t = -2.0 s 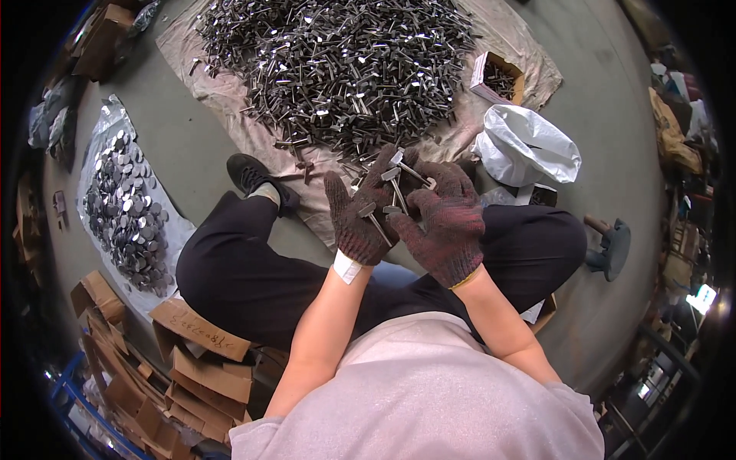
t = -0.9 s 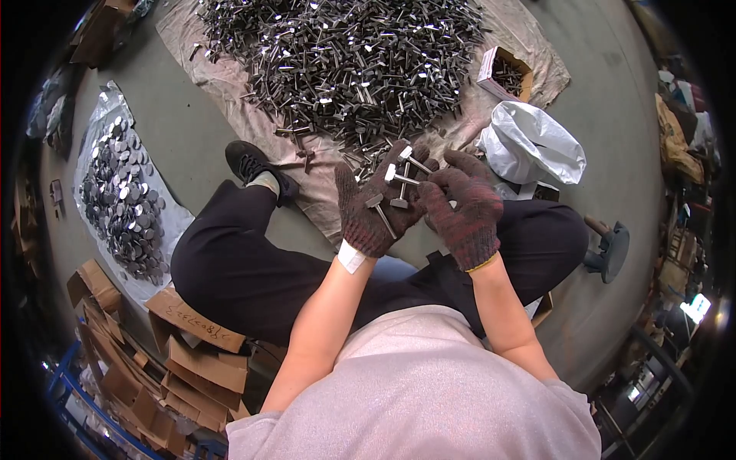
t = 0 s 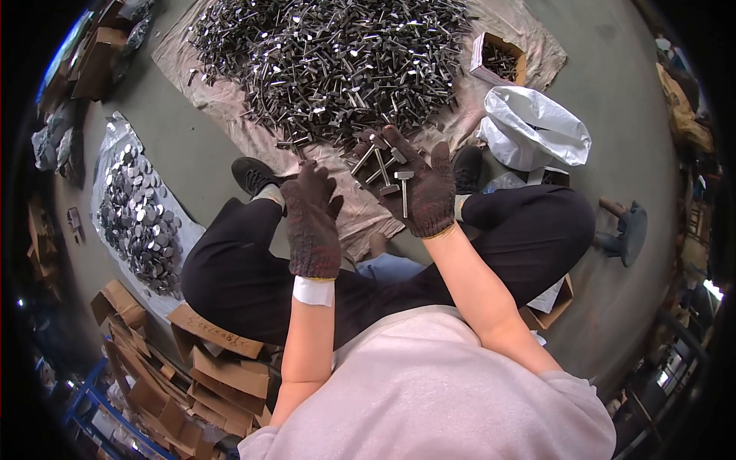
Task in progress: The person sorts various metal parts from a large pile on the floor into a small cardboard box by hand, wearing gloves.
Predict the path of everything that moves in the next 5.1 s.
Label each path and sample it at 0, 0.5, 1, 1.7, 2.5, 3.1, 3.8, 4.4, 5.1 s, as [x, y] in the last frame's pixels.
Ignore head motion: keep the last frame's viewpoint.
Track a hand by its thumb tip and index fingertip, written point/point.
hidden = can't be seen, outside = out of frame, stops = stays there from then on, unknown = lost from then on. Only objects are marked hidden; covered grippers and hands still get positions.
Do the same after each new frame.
handful of metal T-bolts: [385, 171] [389, 173] [397, 169] [413, 175] hidden hidden hidden hidden hidden
white woven sack: [535, 128] [535, 128] [535, 128] [535, 128] [535, 128] [533, 133] [550, 139] [530, 131] [537, 133]
left hand: [281, 184]/[310, 164] [308, 185]/[334, 173] [318, 182]/[342, 174] [364, 182]/[369, 171] [355, 181]/[360, 178] [358, 181]/[360, 181] [375, 171]/[376, 168] [353, 175]/[354, 176] [366, 129]/[347, 93]
right hand: [447, 140]/[390, 128] [451, 145]/[393, 133] [461, 143]/[405, 129] [473, 147]/[419, 132] [548, 125]/[548, 130] [535, 176]/[533, 172] [566, 160]/[558, 148] [552, 85]/[553, 88] [461, 161]/[456, 130]

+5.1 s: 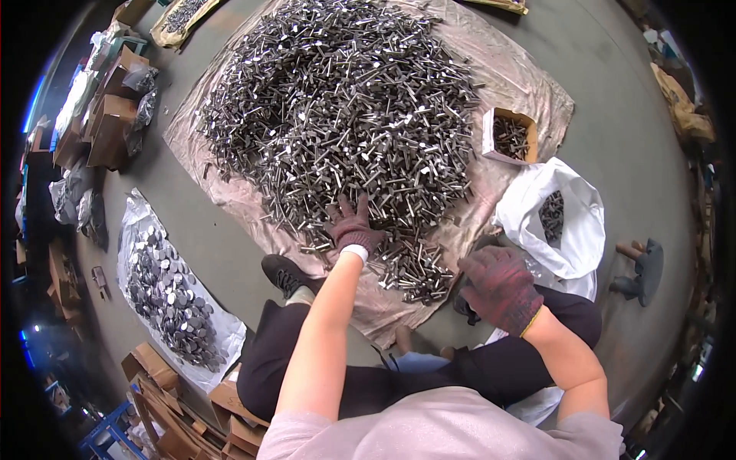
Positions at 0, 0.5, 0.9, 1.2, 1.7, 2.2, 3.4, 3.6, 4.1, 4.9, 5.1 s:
handful of metal T-bolts: hidden hidden [343, 200] [346, 208] [352, 203] [382, 261] [398, 345] stops
left hand: [385, 231]/[362, 194] [365, 225]/[360, 197] [358, 217]/[352, 199] [329, 197]/[339, 189] [321, 199]/[333, 179] [334, 254]/[354, 220] [363, 335]/[395, 299] [365, 343]/[406, 309] [368, 339]/[411, 309] [366, 334]/[408, 299] [366, 331]/[405, 296]
right hand: [474, 291]/[469, 263] [458, 289]/[455, 268] [458, 287]/[458, 270] [460, 288]/[460, 271] [458, 287]/[459, 272] [424, 285]/[424, 257] [439, 330]/[437, 326] [446, 329]/[444, 322] [446, 324]/[441, 304] [426, 356]/[435, 352] [428, 358]/[434, 353]

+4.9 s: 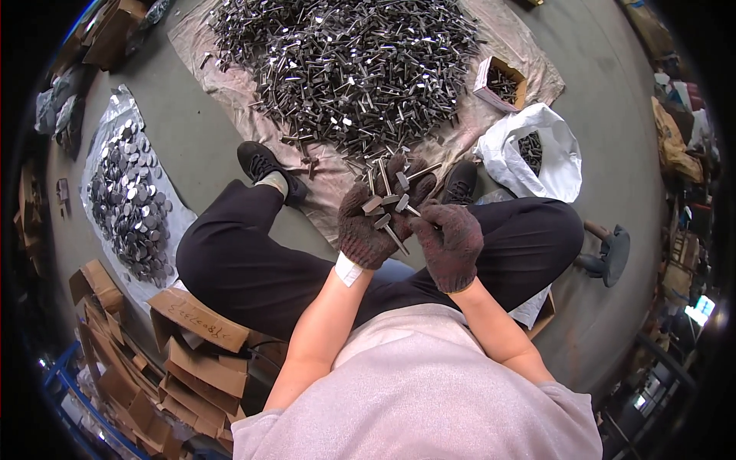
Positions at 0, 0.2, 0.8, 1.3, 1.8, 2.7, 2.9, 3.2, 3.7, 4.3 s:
handful of metal T-bolts: [391, 202] [391, 202] [385, 198] [385, 209] [389, 201] [396, 178] [399, 179] stops
left hand: [355, 179]/[402, 156] [355, 177]/[399, 155] [362, 176]/[410, 172] [355, 171]/[405, 159] [359, 171]/[397, 152] [355, 156]/[353, 138] [310, 178]/[317, 167] [353, 196]/[366, 198] [369, 206]/[379, 207] [374, 211]/[382, 211]
right hand: [416, 219]/[426, 213] [417, 222]/[426, 213] [393, 211]/[400, 193] [407, 222]/[405, 210] [447, 184]/[449, 164] [437, 149]/[395, 133] [443, 150]/[399, 137] [447, 153]/[403, 142] [446, 153]/[406, 145] [437, 155]/[406, 147]

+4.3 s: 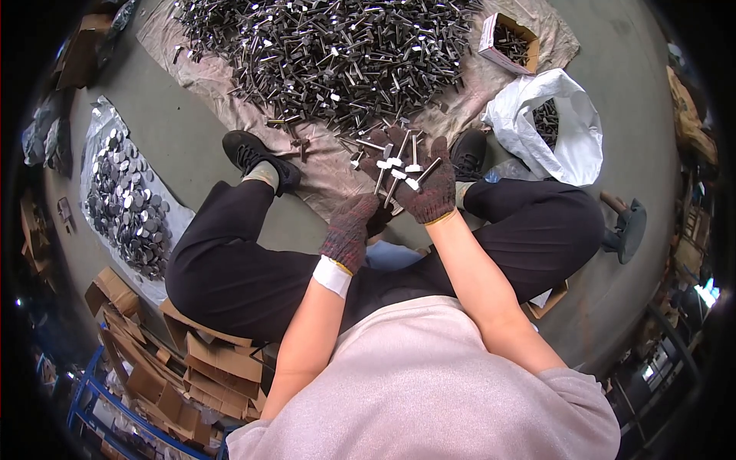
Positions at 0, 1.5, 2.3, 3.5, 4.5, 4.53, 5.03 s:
handful of metal T-bolts: [398, 167] [408, 172] [441, 172] [437, 180] [537, 145] [549, 143] hidden
left hand: [370, 200]/[379, 197] [386, 205]/[396, 201] [408, 218]/[416, 208] [423, 208]/[422, 210] [400, 213]/[406, 203] [397, 209]/[403, 200] [392, 167]/[394, 164]
right hand: [437, 133]/[400, 127] [458, 139]/[404, 135] [495, 151]/[448, 131] [497, 158]/[441, 139] [562, 148]/[544, 120] [576, 148]/[561, 118] [601, 113]/[580, 104]

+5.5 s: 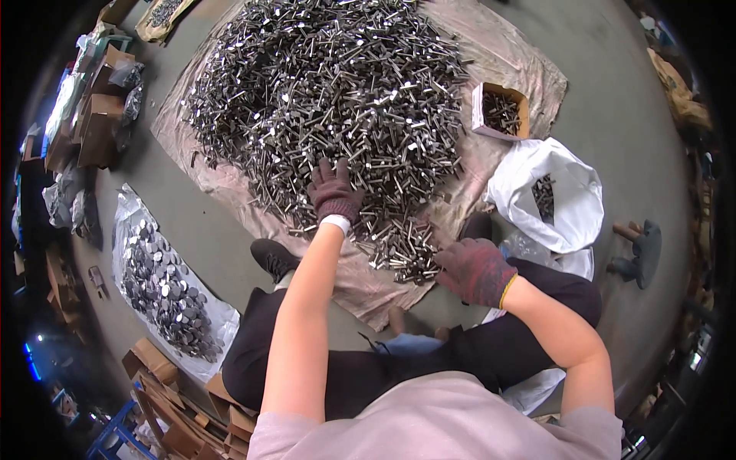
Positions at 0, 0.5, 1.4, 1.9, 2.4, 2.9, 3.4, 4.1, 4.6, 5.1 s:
handful of metal T-bolts: hidden hidden [340, 171] [342, 179] [330, 186] [347, 248] [363, 289] [376, 307] [375, 307] [371, 318]
left hand: [361, 192]/[342, 159] [377, 189]/[357, 156] [352, 169]/[348, 166] [314, 166]/[325, 159] [308, 187]/[313, 160] [324, 253]/[329, 206] [337, 295]/[341, 246] [333, 311]/[359, 268] [351, 314]/[358, 265] [305, 312]/[367, 269]
right hand: [441, 279]/[446, 264] [435, 276]/[441, 259] [436, 272]/[441, 256] [434, 272]/[441, 257] [434, 266]/[435, 249] [388, 266]/[387, 245] [401, 301]/[405, 296] [401, 311]/[405, 297] [401, 316]/[408, 300] [403, 327]/[410, 329]

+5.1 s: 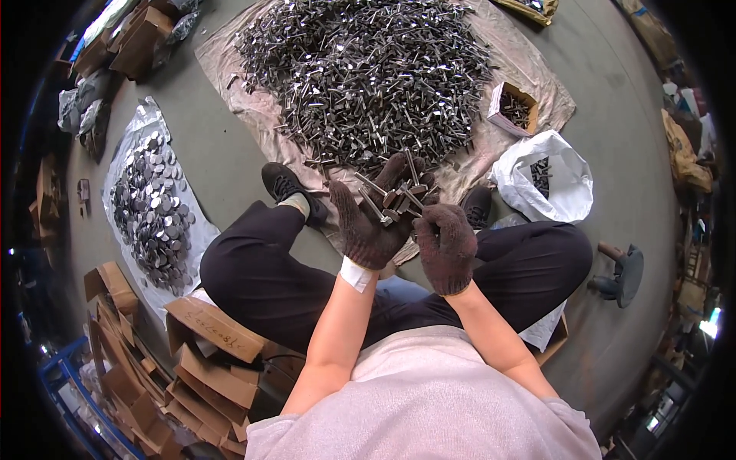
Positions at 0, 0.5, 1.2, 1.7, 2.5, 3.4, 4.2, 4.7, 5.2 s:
handful of metal T-bolts: [394, 200] [389, 198] [397, 198] [399, 194] [410, 190] [428, 145] [425, 175] [414, 186] [415, 202]
single metal T-bolt: hidden hidden hidden [425, 189] [557, 103] hidden hidden hidden hidden
left hand: [331, 182]/[401, 155] [336, 184]/[406, 162] [355, 183]/[412, 167] [362, 183]/[402, 165] [357, 168]/[405, 159] [391, 117]/[428, 122] [375, 149]/[428, 137] [369, 166]/[418, 153] [366, 176]/[418, 159]
right hand: [421, 220]/[431, 214] [398, 230]/[402, 212] [404, 225]/[406, 210] [430, 204]/[431, 191] [563, 102]/[561, 102] [564, 115]/[564, 114] [440, 218]/[441, 234] [416, 235]/[420, 251] [437, 216]/[446, 207]

